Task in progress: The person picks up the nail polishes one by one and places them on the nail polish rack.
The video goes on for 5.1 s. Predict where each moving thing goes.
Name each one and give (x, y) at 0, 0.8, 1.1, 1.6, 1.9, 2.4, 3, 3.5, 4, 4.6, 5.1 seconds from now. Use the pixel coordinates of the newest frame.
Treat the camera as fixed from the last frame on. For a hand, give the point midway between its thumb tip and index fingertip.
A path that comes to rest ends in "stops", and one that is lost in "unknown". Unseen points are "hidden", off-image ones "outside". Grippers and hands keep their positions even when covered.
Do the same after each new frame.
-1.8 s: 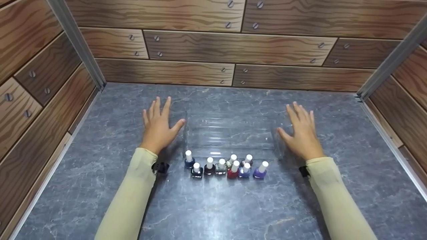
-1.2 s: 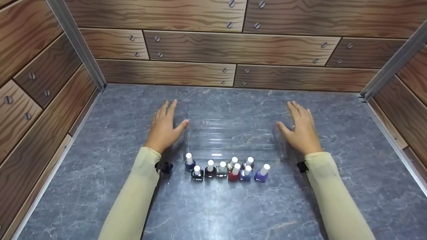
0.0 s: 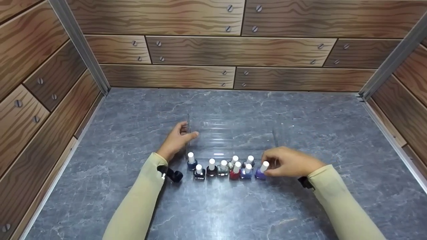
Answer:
purple nail polish bottle: (262, 171) (264, 163) (268, 157) (276, 141) (280, 138) (283, 133) (287, 128) (286, 128) (285, 129) (284, 129) (277, 114)
right hand: (268, 173) (269, 166) (273, 160) (280, 145) (283, 139) (288, 134) (294, 129) (292, 129) (290, 131) (289, 131) (283, 117)

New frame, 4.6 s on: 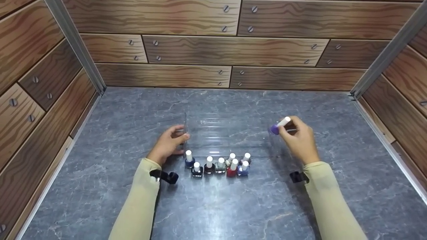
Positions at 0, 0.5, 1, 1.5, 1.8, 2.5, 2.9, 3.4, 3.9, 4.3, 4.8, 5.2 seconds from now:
purple nail polish bottle: (279, 127) (272, 113) (270, 115) stops
right hand: (284, 128) (278, 115) (275, 117) (281, 113) (289, 123) (268, 143) (254, 157) (251, 161) (252, 163) (257, 160) stops

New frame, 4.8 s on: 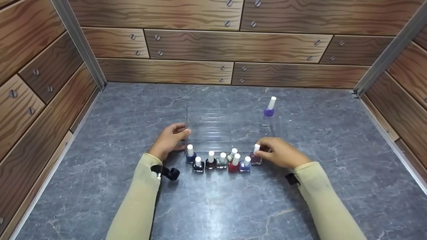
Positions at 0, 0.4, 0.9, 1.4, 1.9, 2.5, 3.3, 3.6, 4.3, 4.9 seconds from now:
dark plum nail polish bottle: (256, 156) (257, 156) (256, 156) (256, 156) (256, 156) (257, 155) (257, 154) (263, 125) (239, 109) (234, 113)
right hand: (260, 156) (260, 157) (260, 157) (260, 157) (260, 157) (260, 157) (260, 155) (270, 130) (245, 111) (239, 114)

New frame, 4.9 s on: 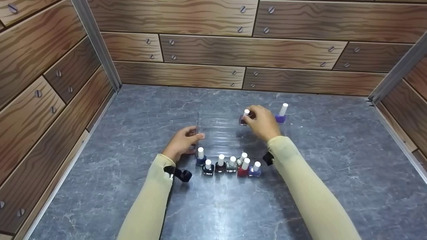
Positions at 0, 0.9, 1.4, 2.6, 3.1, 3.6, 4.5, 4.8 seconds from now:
right hand: (249, 118) (283, 139) (270, 162) (263, 172) stops

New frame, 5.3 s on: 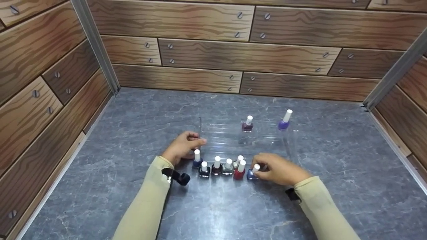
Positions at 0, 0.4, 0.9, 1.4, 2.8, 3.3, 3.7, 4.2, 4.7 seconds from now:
light blue nail polish bottle: (254, 173) (253, 164) (250, 132) (232, 116) (209, 120) stops
right hand: (259, 175) (257, 166) (256, 136) (237, 119) (214, 119) (260, 129) (280, 145) (271, 156) (248, 166)

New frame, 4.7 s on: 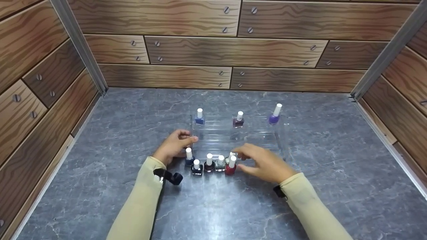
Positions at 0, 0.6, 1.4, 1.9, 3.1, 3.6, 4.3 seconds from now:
red nail polish bottle: (231, 167) (231, 168) (235, 172) (244, 167) (247, 163) stops
right hand: (240, 161) (237, 168) (239, 171) (247, 167) (252, 166) stops

